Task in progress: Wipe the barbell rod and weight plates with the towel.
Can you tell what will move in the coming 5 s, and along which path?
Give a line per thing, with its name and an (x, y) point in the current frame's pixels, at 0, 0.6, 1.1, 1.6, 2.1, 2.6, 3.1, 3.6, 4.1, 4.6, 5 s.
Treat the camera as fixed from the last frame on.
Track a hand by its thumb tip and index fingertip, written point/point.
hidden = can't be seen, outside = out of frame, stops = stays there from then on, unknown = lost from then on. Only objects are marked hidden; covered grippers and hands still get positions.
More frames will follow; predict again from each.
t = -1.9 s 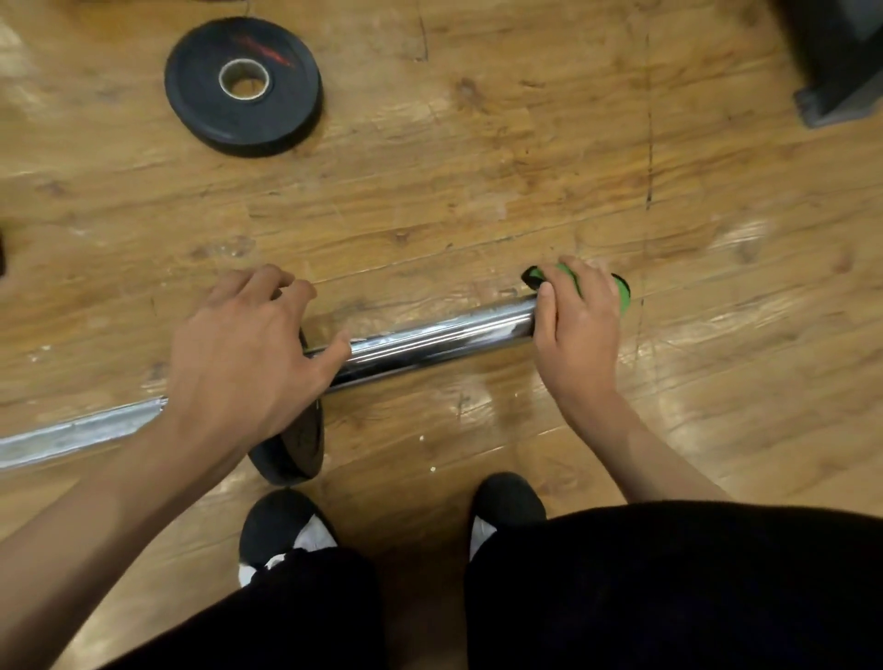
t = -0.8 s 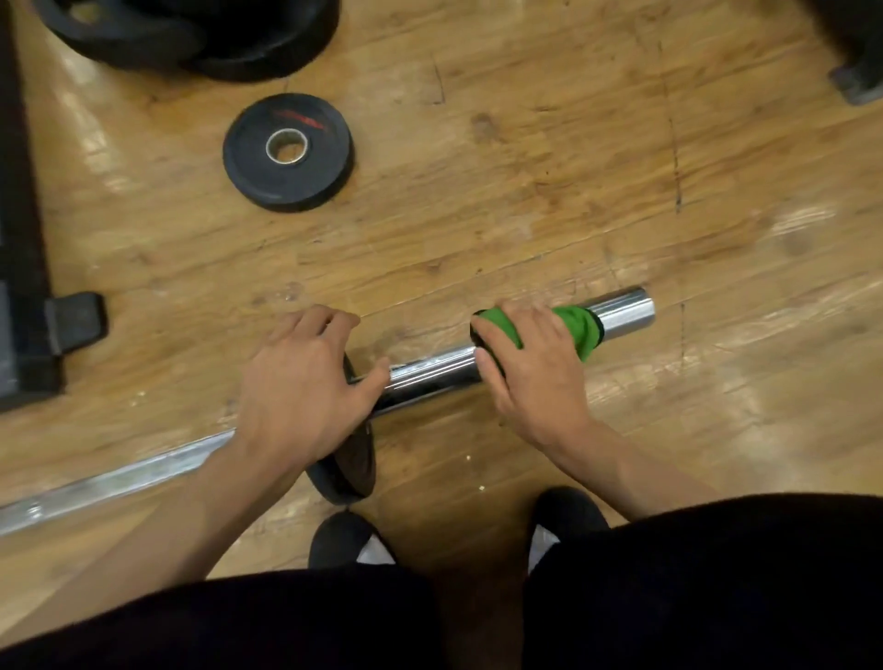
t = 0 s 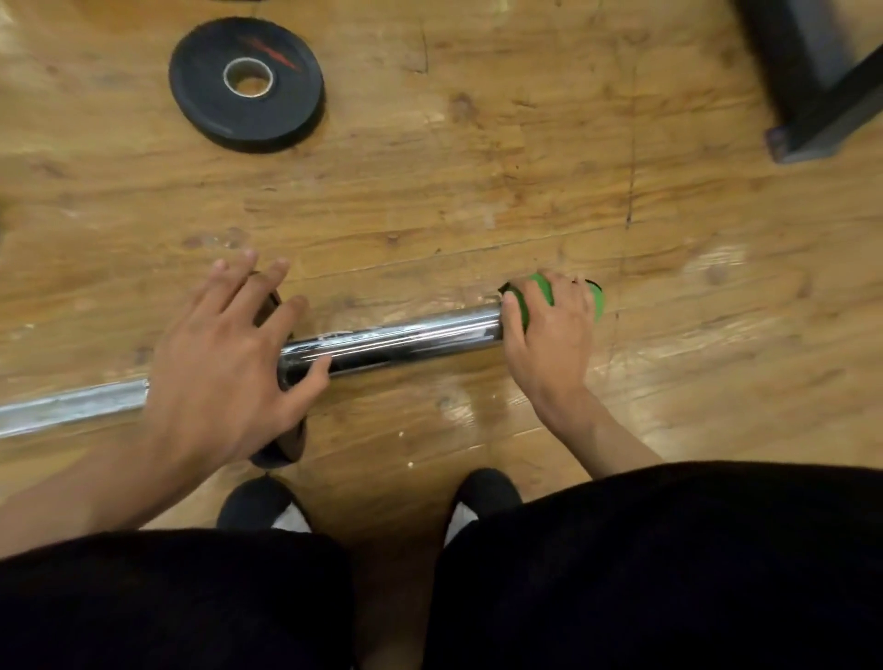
green towel with black trim: (548, 292) (551, 301) (533, 255) (507, 222) (472, 265) (445, 318) (441, 333) (460, 326) (468, 321) (539, 303) (460, 282)
chrome barbell rod: (342, 351) (343, 347) (334, 298) (332, 261) (332, 303) (343, 357) (348, 368) (348, 364) (348, 362) (348, 350) (349, 339)
small black weight plate: (280, 380) (280, 375) (265, 323) (259, 284) (265, 326) (261, 372) (255, 387) (260, 381) (264, 380) (271, 373) (272, 365)
left hand: (326, 354)/(289, 306) (325, 338)/(291, 293) (319, 299)/(276, 248) (308, 230)/(267, 192) (311, 295)/(289, 241) (335, 383)/(314, 329) (336, 395)/(314, 346) (331, 384)/(308, 341) (330, 375)/(306, 335) (328, 353)/(306, 310) (327, 341)/(304, 292)
right hand: (514, 292)/(520, 284) (496, 290)/(496, 282) (485, 246)/(488, 237) (447, 217)/(454, 199) (415, 265)/(424, 251) (390, 331)/(392, 307) (389, 340)/(390, 311) (398, 327)/(408, 312) (414, 324)/(419, 305) (482, 298)/(483, 280) (462, 282)/(450, 245)

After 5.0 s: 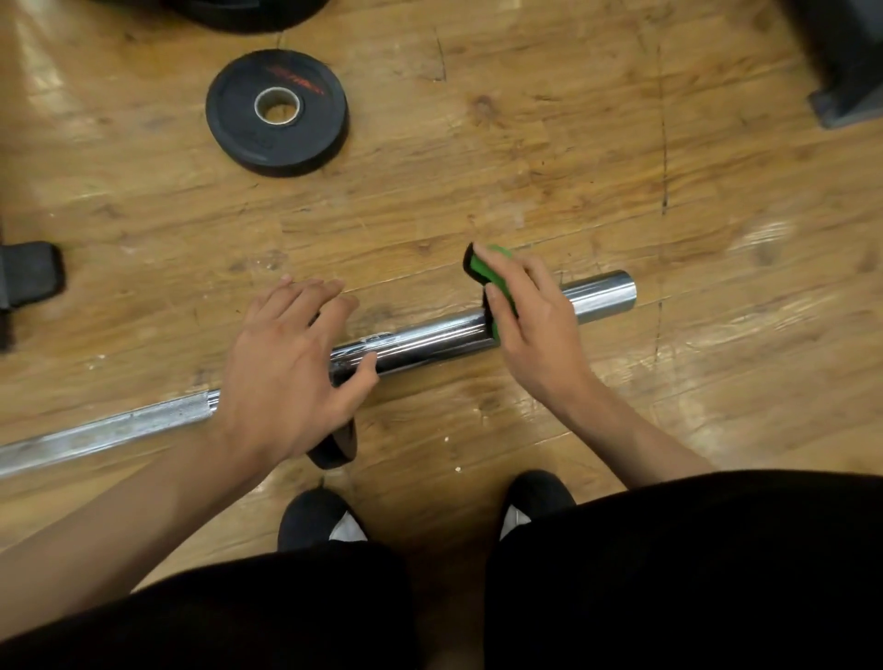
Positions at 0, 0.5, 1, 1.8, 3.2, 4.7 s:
green towel with black trim: (495, 285) (417, 331) (496, 316) (435, 322) (406, 241) (520, 167)
chrome barbell rod: (390, 349) (360, 362) (387, 370) (357, 362) (352, 266) (376, 226)
small black weight plate: (320, 380) (326, 386) (326, 392) (330, 388) (302, 297) (292, 251)
left hand: (371, 353)/(345, 307) (376, 362)/(351, 318) (385, 380)/(349, 326) (373, 356)/(347, 312) (331, 242)/(294, 197) (359, 201)/(275, 132)
right hand: (497, 285)/(483, 249) (381, 353)/(366, 314) (464, 324)/(455, 312) (399, 335)/(394, 302) (406, 270)/(377, 221) (499, 160)/(516, 149)

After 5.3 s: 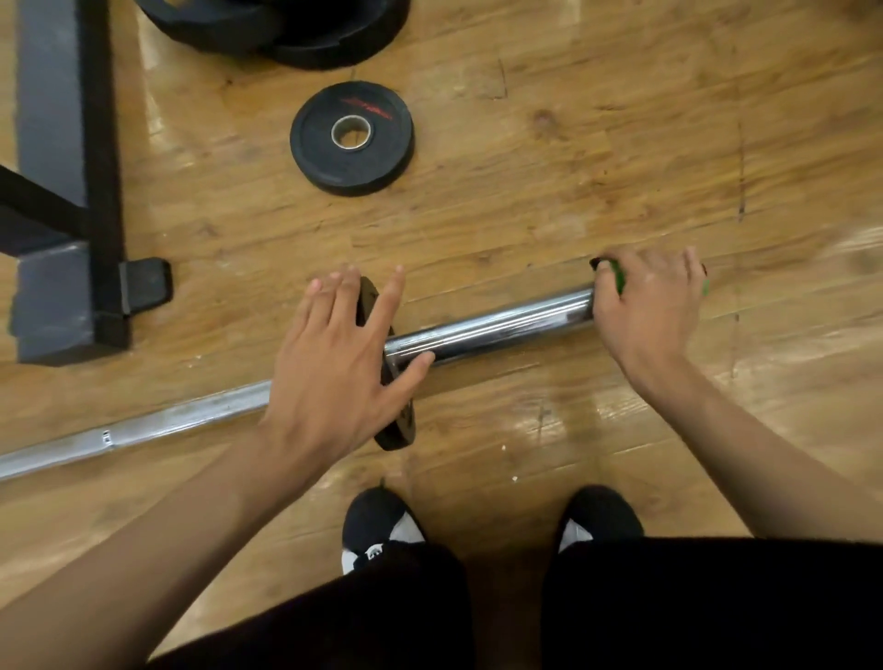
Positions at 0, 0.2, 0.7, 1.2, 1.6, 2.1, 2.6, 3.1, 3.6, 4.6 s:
green towel with black trim: (635, 275) (543, 336) (577, 385) (619, 354) (620, 316) (513, 332) (482, 374) (498, 382) (514, 372) (471, 301)
chrome barbell rod: (439, 343) (455, 380) (473, 435) (474, 408) (444, 379) (430, 379) (416, 405) (428, 421) (428, 418) (404, 331)
small black weight plate: (384, 363) (392, 405) (399, 460) (401, 449) (389, 404) (382, 401) (383, 426) (389, 437) (385, 436) (363, 339)
left hand: (427, 347)/(390, 266) (445, 376)/(404, 293) (473, 462)/(441, 393) (454, 393)/(434, 353) (410, 365)/(382, 317) (386, 345)/(366, 301) (408, 397)/(377, 329) (420, 431)/(381, 352) (420, 424)/(377, 349) (401, 337)/(356, 276)
right hand: (611, 264)/(609, 260) (502, 339)/(502, 324) (527, 386)/(529, 365) (581, 343)/(587, 326) (597, 312)/(597, 288) (483, 342)/(484, 318) (465, 400)/(447, 365) (475, 405)/(461, 373) (492, 391)/(482, 345) (448, 319)/(445, 271)

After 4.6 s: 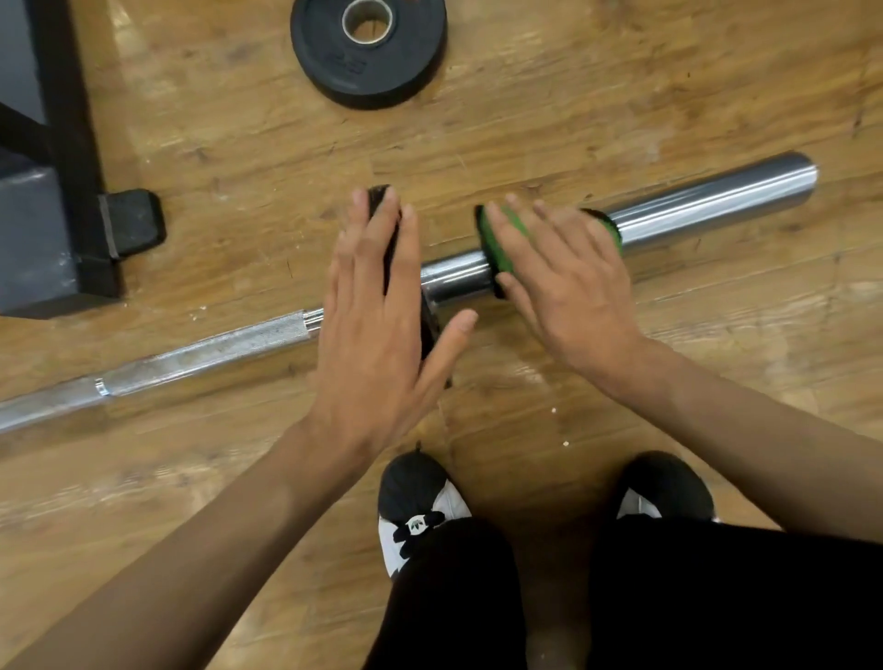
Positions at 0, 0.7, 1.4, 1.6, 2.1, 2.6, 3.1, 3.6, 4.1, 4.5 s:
green towel with black trim: (535, 238) (551, 145) (433, 102) (540, 69) (501, 106) (546, 136) (602, 230) (635, 328) (557, 345) (517, 329)
chrome barbell rod: (455, 276) (456, 188) (394, 112) (415, 111) (416, 128) (433, 181) (468, 286) (510, 388) (487, 386) (457, 356)
small black weight plate: (411, 287) (390, 204) (368, 146) (371, 147) (375, 154) (377, 194) (419, 313) (456, 423) (453, 414) (438, 373)
left hand: (461, 284)/(398, 204) (423, 161)/(357, 92) outside/(351, 13) (350, 6)/(347, 23) (365, 44)/(339, 14) (424, 192)/(365, 112) (412, 246)/(392, 196) (476, 383)/(448, 308) (465, 357)/(438, 288) (438, 282)/(412, 219)
right hand: (505, 262)/(502, 199) (508, 150)/(521, 102) (396, 139)/(385, 78) (499, 105)/(524, 24) (466, 141)/(469, 59) (512, 128)/(522, 100) (574, 230)/(573, 203) (612, 333)/(602, 308) (533, 366)/(519, 316) (492, 359)/(478, 296)

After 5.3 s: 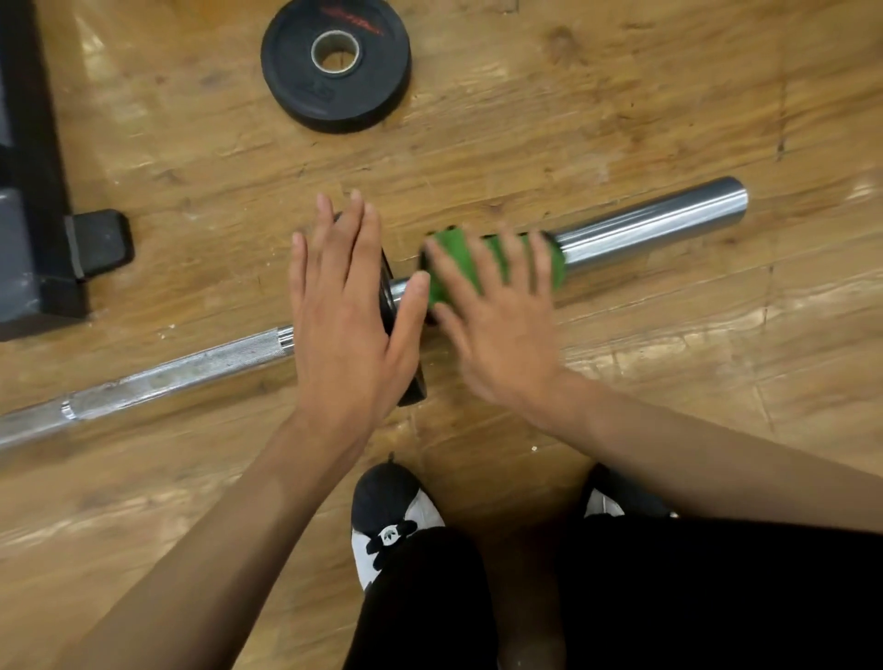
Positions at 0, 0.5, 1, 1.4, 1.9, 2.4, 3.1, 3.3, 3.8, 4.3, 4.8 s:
green towel with black trim: (490, 263) (681, 176) (562, 270) (544, 316) (691, 305) (544, 284) (538, 300) (552, 347) (392, 583) (253, 614) (266, 525)
chrome barbell rod: (404, 292) (432, 267) (430, 315) (445, 355) (460, 377) (436, 359) (318, 386) stops
small black weight plate: (386, 307) (382, 287) (390, 330) (413, 392) (424, 425) (402, 376) (396, 359) stops
left hand: (413, 261)/(362, 207) (400, 215)/(357, 171) (428, 342)/(389, 265) (431, 320)/(416, 278) (450, 350)/(436, 317) (429, 262)/(425, 255) (373, 330)/(325, 269) (358, 385)/(321, 297) (154, 567)/(145, 391) outside (68, 596)/(123, 445)
right hand: (438, 294)/(444, 232) (670, 182)/(672, 152) (530, 281)/(526, 243) (499, 314)/(499, 305) (655, 306)/(654, 285) (483, 302)/(512, 282) (471, 324)/(515, 283) (473, 377)/(522, 317) outside/(373, 526) outside/(252, 536) (184, 540)/(278, 490)

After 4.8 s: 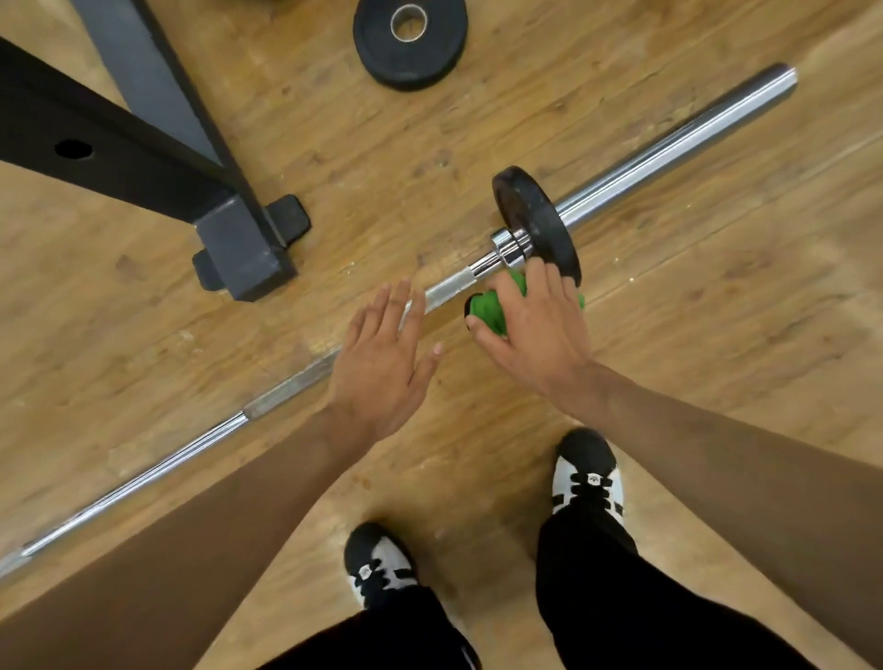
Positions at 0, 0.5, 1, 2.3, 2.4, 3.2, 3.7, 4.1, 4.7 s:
green towel with black trim: (508, 304) (488, 256) (491, 255) (487, 256) (482, 253) (495, 265) (528, 286) (503, 287) (505, 290)
chrome barbell rod: (441, 292) (475, 277) (473, 268) (475, 266) (470, 268) (477, 275) (484, 295) (486, 297) (495, 291)
small black weight plate: (538, 228) (538, 228) (535, 233) (538, 232) (540, 230) (547, 242) (556, 262) stops
left hand: (439, 340)/(418, 287) (447, 330)/(448, 274) (446, 318)/(439, 262) (462, 333)/(439, 263) (460, 333)/(437, 264) (464, 343)/(438, 278) (467, 356)/(448, 294) (474, 361)/(451, 300) (463, 359)/(450, 296)
right hand: (475, 313)/(502, 294) (473, 258)/(494, 246) (478, 262)/(479, 220) (487, 259)/(490, 211) (467, 241)/(483, 202) (461, 265)/(494, 217) (464, 290)/(499, 246) (486, 264)/(503, 239) (512, 290)/(507, 255)

